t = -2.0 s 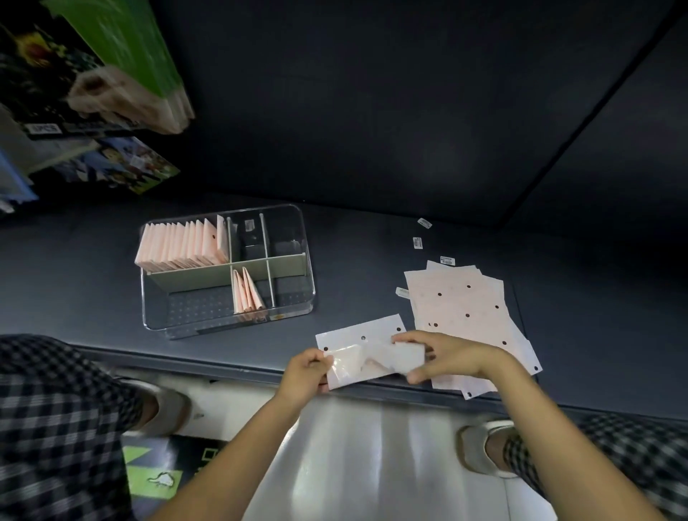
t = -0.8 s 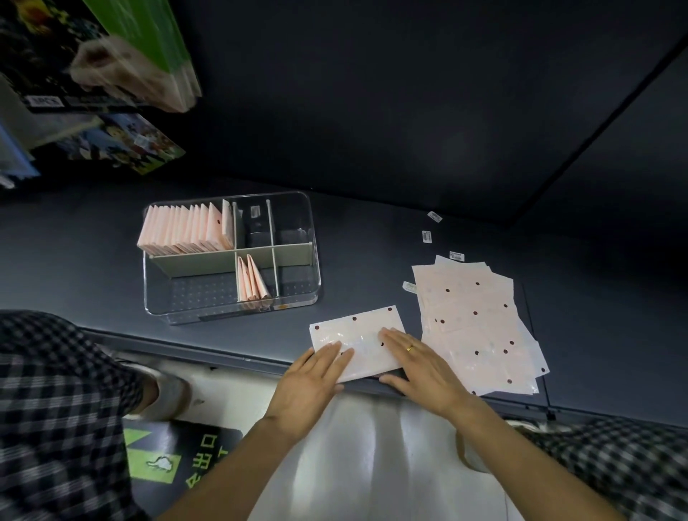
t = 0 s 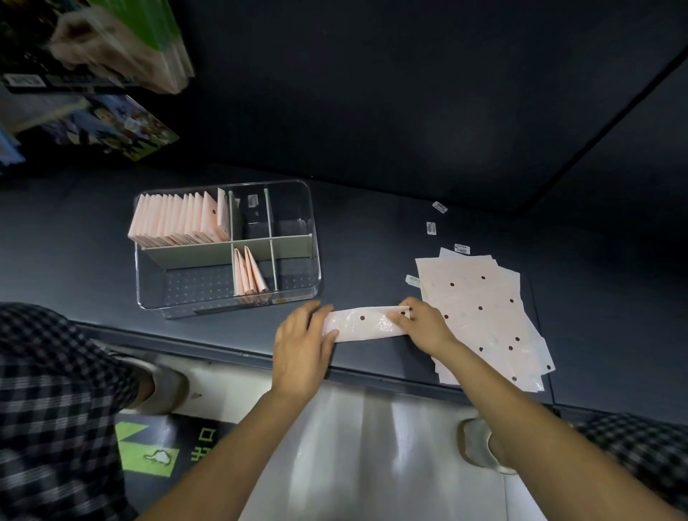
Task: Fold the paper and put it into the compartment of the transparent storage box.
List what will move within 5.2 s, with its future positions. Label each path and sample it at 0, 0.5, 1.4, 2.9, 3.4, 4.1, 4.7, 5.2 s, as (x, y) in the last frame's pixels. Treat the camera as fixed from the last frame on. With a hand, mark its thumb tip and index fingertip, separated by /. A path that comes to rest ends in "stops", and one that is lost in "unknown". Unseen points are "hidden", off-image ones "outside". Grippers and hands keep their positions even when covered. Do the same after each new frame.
pink dotted paper sheet: (365, 323) (361, 325) (360, 325) (369, 326) (366, 331) (369, 347) (325, 306) (257, 262)
left hand: (333, 332)/(328, 308) (364, 368)/(363, 325) (359, 367)/(363, 330) (378, 372)/(372, 329) (381, 398)/(376, 342) (336, 394)/(351, 354) (270, 287)/(266, 277) (249, 284)/(250, 280)
right hand: (391, 311)/(396, 315) (393, 312)/(409, 301) (416, 345)/(398, 324) (382, 330)/(381, 340) (356, 316)/(345, 313) (375, 336)/(375, 330) (337, 306)/(338, 302) (270, 256)/(267, 257)

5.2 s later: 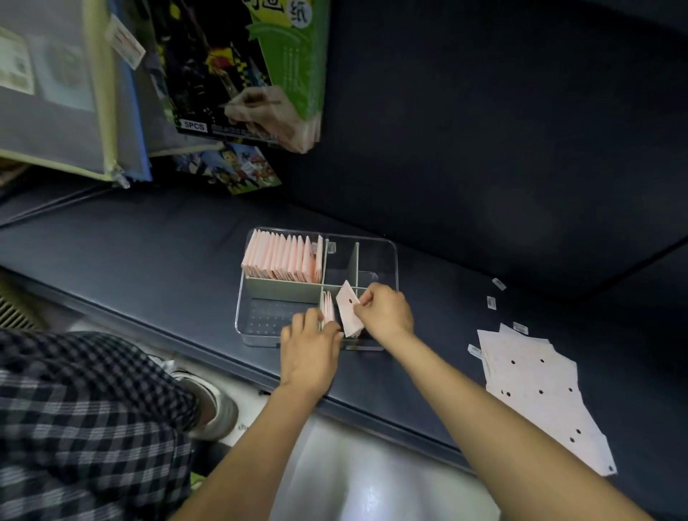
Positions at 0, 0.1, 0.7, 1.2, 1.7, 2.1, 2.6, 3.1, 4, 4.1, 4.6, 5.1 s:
pink dotted paper sheet: (540, 397) (540, 397) (540, 397) (541, 406) (542, 405) (473, 421) (454, 418) (450, 411) (446, 405) (447, 395) (443, 389) (440, 391)
left hand: (339, 328)/(334, 324) (338, 328)/(335, 323) (341, 331)/(344, 310) (388, 372)/(397, 359) (425, 435)/(432, 415) (445, 449)/(463, 405) (396, 419)/(408, 419) (424, 439)/(426, 419) (412, 440)/(416, 418) (419, 413)/(416, 404) (445, 428)/(442, 384) (441, 451)/(441, 396)
right hand: (361, 306)/(360, 306) (357, 306)/(354, 305) (358, 318)/(349, 329) (517, 435)/(538, 416) (526, 415)/(526, 425) (440, 429)/(471, 448) (505, 452)/(486, 414) (479, 407)/(504, 430) (481, 433)/(466, 399) (482, 416)/(475, 395) (464, 382)/(471, 382) (463, 384)/(468, 366)

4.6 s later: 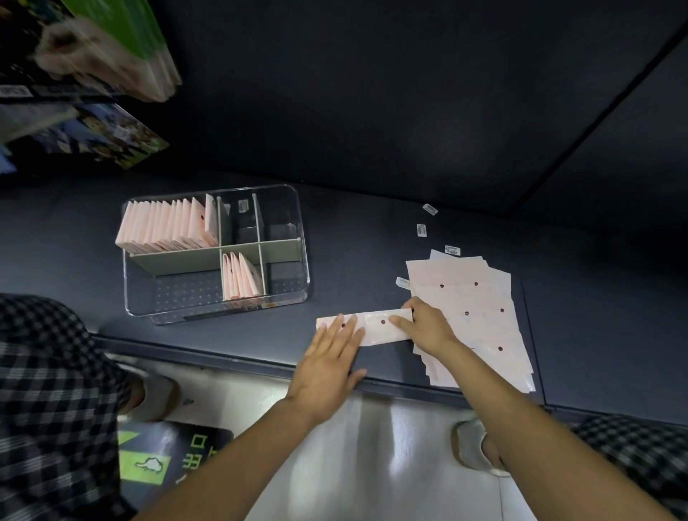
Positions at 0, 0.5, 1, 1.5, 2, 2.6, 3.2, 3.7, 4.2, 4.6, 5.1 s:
pink dotted paper sheet: (365, 328) (357, 329) (361, 330) (363, 331) (361, 343) (361, 335) (360, 334) (358, 337) (350, 355) (304, 309) (218, 261)
left hand: (367, 365)/(362, 322) (365, 386)/(362, 335) (366, 387)/(363, 334) (364, 374)/(359, 334) (353, 399)/(353, 386) (342, 342)/(340, 345) (373, 393)/(371, 341) (371, 400)/(376, 348) (321, 382)/(334, 344) (281, 312)/(273, 307) (241, 286)/(243, 280)
right hand: (392, 316)/(402, 314) (383, 318)/(388, 300) (391, 337)/(397, 302) (425, 360)/(417, 350) (352, 387)/(365, 377) (373, 332)/(394, 347) (383, 313)/(390, 328) (361, 313)/(348, 305) (368, 344)/(367, 337) (335, 312)/(345, 307) (263, 257)/(265, 258)

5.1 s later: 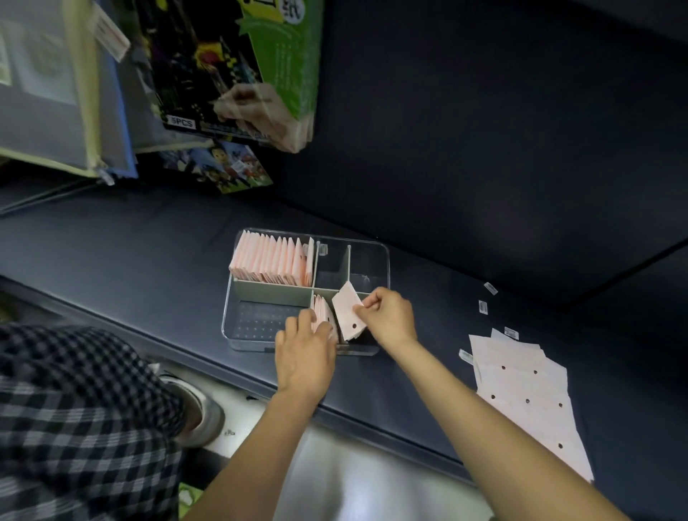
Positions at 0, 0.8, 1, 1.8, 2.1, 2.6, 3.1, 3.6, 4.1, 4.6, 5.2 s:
pink dotted paper sheet: (349, 312) (336, 321) (334, 320) hidden hidden hidden hidden hidden hidden hidden hidden
pink dotted paper sheet: (528, 407) (528, 407) (528, 407) (528, 412) (527, 411) (471, 419) (437, 409) (434, 404) (439, 406) (434, 408) (435, 397)
left hand: (331, 331)/(328, 324) (325, 326)/(330, 320) (328, 326)/(326, 319) (420, 434)/(422, 412) (414, 446)/(418, 418) (443, 434)/(438, 428) (408, 384)/(408, 382) (414, 490)/(415, 437) (416, 471)/(432, 426) (400, 455)/(396, 422) (413, 422)/(408, 388)
right hand: (356, 307)/(361, 309) (339, 311)/(347, 335) (338, 313)/(339, 330) (500, 469)/(511, 436) (515, 449)/(511, 450) (450, 419)/(469, 440) (476, 416)/(482, 426) (476, 411)/(488, 430) (426, 453)/(430, 428) (475, 468)/(478, 464) (488, 433)/(481, 432)

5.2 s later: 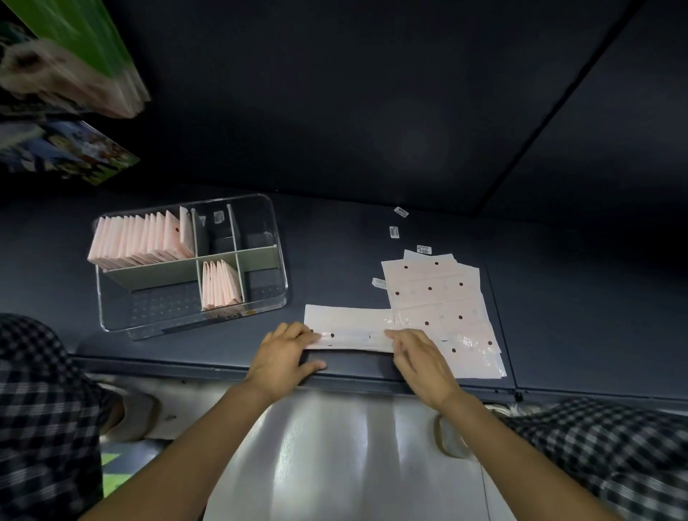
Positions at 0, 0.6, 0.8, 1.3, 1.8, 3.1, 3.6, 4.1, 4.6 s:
pink dotted paper sheet: (349, 329) (353, 319) (351, 319) (352, 319) (346, 319) (341, 343) (340, 332) stops
left hand: (327, 357)/(321, 328) (349, 344)/(341, 305) (349, 354)/(345, 311) (349, 359)/(352, 320) (344, 359)/(349, 319) (327, 357)/(340, 349) (320, 345)/(323, 332) (346, 379)/(343, 336) (349, 391)/(350, 343)
right hand: (398, 347)/(393, 348) (399, 306)/(399, 312) (396, 304)/(400, 311) (345, 334)/(346, 303) (372, 335)/(381, 301) (350, 374)/(345, 357) (352, 338)/(356, 349) (353, 333)/(360, 350) (333, 309)/(322, 322)

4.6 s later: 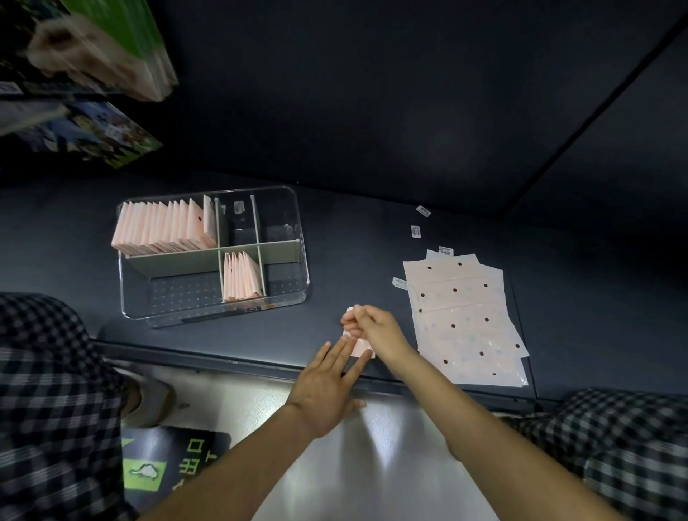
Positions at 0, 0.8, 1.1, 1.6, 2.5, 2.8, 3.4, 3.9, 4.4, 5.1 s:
pink dotted paper sheet: (359, 335) (356, 348) (349, 359) (329, 325) (248, 266) (248, 266) (251, 265) hidden hidden hidden
pink dotted paper sheet: (463, 320) (463, 320) (463, 320) (463, 320) (463, 320) (463, 320) (463, 320) (460, 321) (451, 324) (378, 334)
left hand: (367, 392)/(370, 343) (331, 373)/(334, 343) (331, 360)/(328, 335) (318, 321)/(318, 320) (239, 277)/(233, 282) (245, 276)/(243, 282) (257, 278)/(250, 282) (346, 362)/(349, 345) (366, 374)/(374, 330) (335, 323)/(329, 343)
right hand: (354, 307)/(342, 321) (358, 337)/(364, 327) (356, 350)/(361, 347) (336, 315)/(336, 318) (262, 261)/(270, 268) (256, 267)/(263, 272) (313, 279)/(327, 288) (446, 361)/(451, 353) (414, 336)/(413, 339) (414, 324)/(416, 333)

